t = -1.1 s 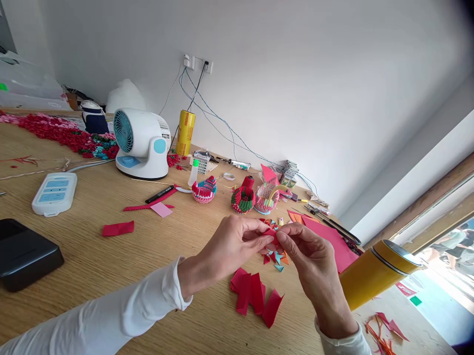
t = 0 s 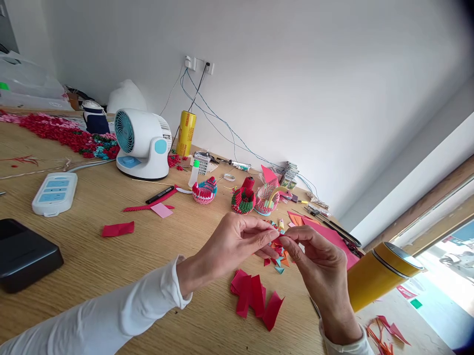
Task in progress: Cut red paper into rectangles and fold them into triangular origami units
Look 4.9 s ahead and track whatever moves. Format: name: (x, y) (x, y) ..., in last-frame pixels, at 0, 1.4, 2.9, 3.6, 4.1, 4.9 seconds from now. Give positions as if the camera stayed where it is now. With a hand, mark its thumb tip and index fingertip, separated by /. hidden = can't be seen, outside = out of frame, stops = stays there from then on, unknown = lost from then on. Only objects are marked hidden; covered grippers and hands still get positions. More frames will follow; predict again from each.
small red folded paper: (278, 242) (275, 234) (280, 244) (281, 236) (274, 235) (267, 222)
left hand: (282, 237)/(286, 236) (276, 228)/(280, 238) (284, 235)/(283, 242) (278, 235)/(273, 235) (266, 225)/(267, 225) (277, 223)/(273, 235)
right hand: (282, 241)/(283, 242) (284, 235)/(282, 233) (286, 231)/(277, 229) (284, 231)/(274, 230) (285, 237)/(283, 232) (278, 244)/(272, 238)

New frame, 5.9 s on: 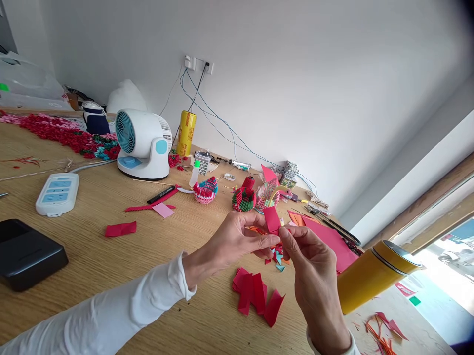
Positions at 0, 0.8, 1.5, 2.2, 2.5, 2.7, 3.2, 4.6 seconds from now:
small red folded paper: (272, 221) (278, 221) (277, 240) (275, 243) (274, 242) (273, 243) (276, 250) (286, 228)
left hand: (285, 239)/(278, 236) (277, 229)/(278, 230) (281, 235)/(282, 240) (279, 235)/(276, 243) (279, 241)/(272, 238) (278, 239)/(275, 240) (281, 241)/(277, 241) (284, 235)/(274, 228)
right hand: (282, 233)/(281, 232) (280, 234)/(281, 235) (287, 239)/(283, 239) (289, 241)/(280, 234) (279, 238)/(275, 234) (281, 239)/(275, 233) (283, 238)/(281, 238) (284, 234)/(282, 238)

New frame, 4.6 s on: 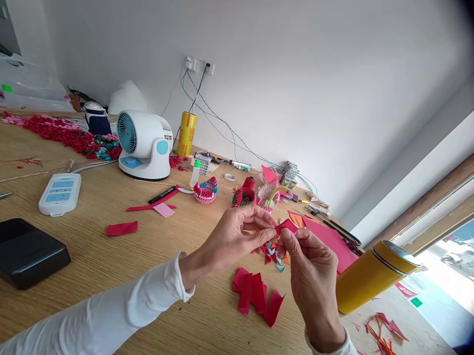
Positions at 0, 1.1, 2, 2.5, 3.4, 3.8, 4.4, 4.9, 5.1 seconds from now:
small red folded paper: (285, 228) (280, 224) (275, 222) (276, 237) (273, 229) (271, 229) (273, 229) (275, 233) (274, 236)
left hand: (284, 235)/(274, 227) (281, 231)/(273, 231) (272, 221)/(270, 216) (276, 234)/(275, 231) (276, 227)/(277, 231) (280, 235)/(279, 235) (279, 233)/(279, 236) (281, 239)/(283, 243) (285, 235)/(286, 248)
right hand: (284, 234)/(281, 238) (282, 232)/(289, 232) (278, 232)/(281, 239) (280, 244)/(278, 231) (285, 232)/(284, 218) (283, 233)/(281, 220) (276, 237)/(277, 218) (275, 236)/(269, 228) (276, 234)/(271, 234)

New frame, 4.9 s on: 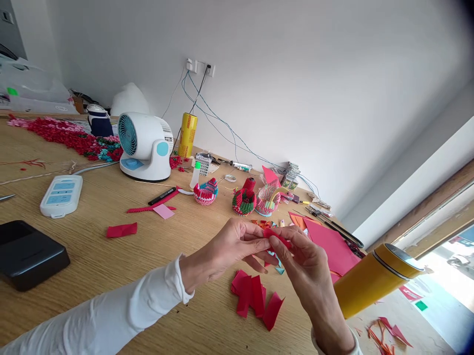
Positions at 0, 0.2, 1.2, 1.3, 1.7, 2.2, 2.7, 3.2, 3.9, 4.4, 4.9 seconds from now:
small red folded paper: (273, 237) (272, 239) (272, 248) (271, 248) (273, 246) (270, 242) (269, 240) (276, 235) stops
left hand: (279, 243)/(281, 246) (282, 239)/(284, 251) (277, 247)/(273, 262) unknown
right hand: (273, 239)/(266, 231) (274, 238)/(269, 237) (273, 239)/(271, 244) (273, 239)/(271, 243) (274, 237)/(271, 242) (272, 239)/(271, 241) (278, 243)/(271, 239) (275, 245)/(266, 237) (274, 235)/(282, 222) (276, 234)/(277, 230) (272, 237)/(278, 227)

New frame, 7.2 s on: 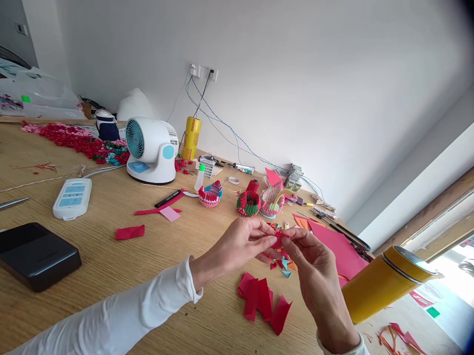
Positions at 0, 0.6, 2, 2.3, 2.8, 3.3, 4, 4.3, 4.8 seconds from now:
small red folded paper: (278, 240) (279, 244) (280, 242) (280, 235) (274, 231) (274, 226) (276, 231) stops
left hand: (284, 240)/(279, 241) (287, 243)/(280, 243) (284, 238)/(282, 243) (285, 239)/(279, 236) (283, 235)/(277, 235) (278, 229)/(276, 231) (282, 241)/(278, 236) (285, 243)/(275, 234) (286, 243)/(274, 231)
right hand: (284, 239)/(282, 235) (283, 242)/(282, 239) (289, 240)/(290, 228) (293, 236)/(291, 229) (283, 240)/(281, 246) (276, 242)/(276, 240) (280, 245)/(277, 246) (279, 243)/(282, 240) (281, 243)/(283, 241)

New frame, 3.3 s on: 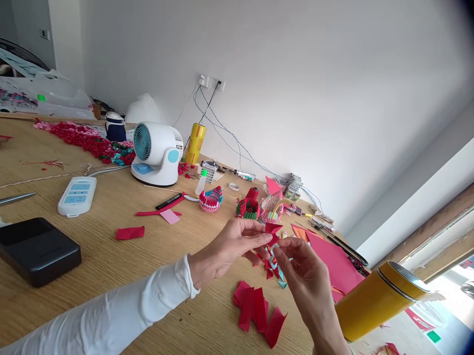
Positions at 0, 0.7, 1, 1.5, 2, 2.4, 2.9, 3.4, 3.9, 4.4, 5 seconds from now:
small red folded paper: (273, 234) (275, 239) (277, 240) (274, 241) (276, 240) (275, 240) (274, 241) (276, 247) stops
left hand: (276, 237)/(274, 239) (280, 248)/(276, 244) (283, 251)/(274, 242) (283, 251)/(272, 239) (280, 250)/(273, 244) (280, 251)/(274, 245) (279, 255)/(273, 244) (282, 260)/(275, 241) (277, 250)/(273, 246) (276, 247)/(272, 244) (272, 246)/(273, 248)
right hand: (274, 249)/(274, 248) (278, 253)/(275, 254) (277, 251)/(280, 248) (279, 251)/(280, 250) (277, 252)/(276, 255) (275, 249)/(279, 250) (275, 249)/(279, 245) (280, 251)/(284, 237) (279, 247)/(285, 234) (273, 247)/(272, 245) (274, 247)/(273, 247)

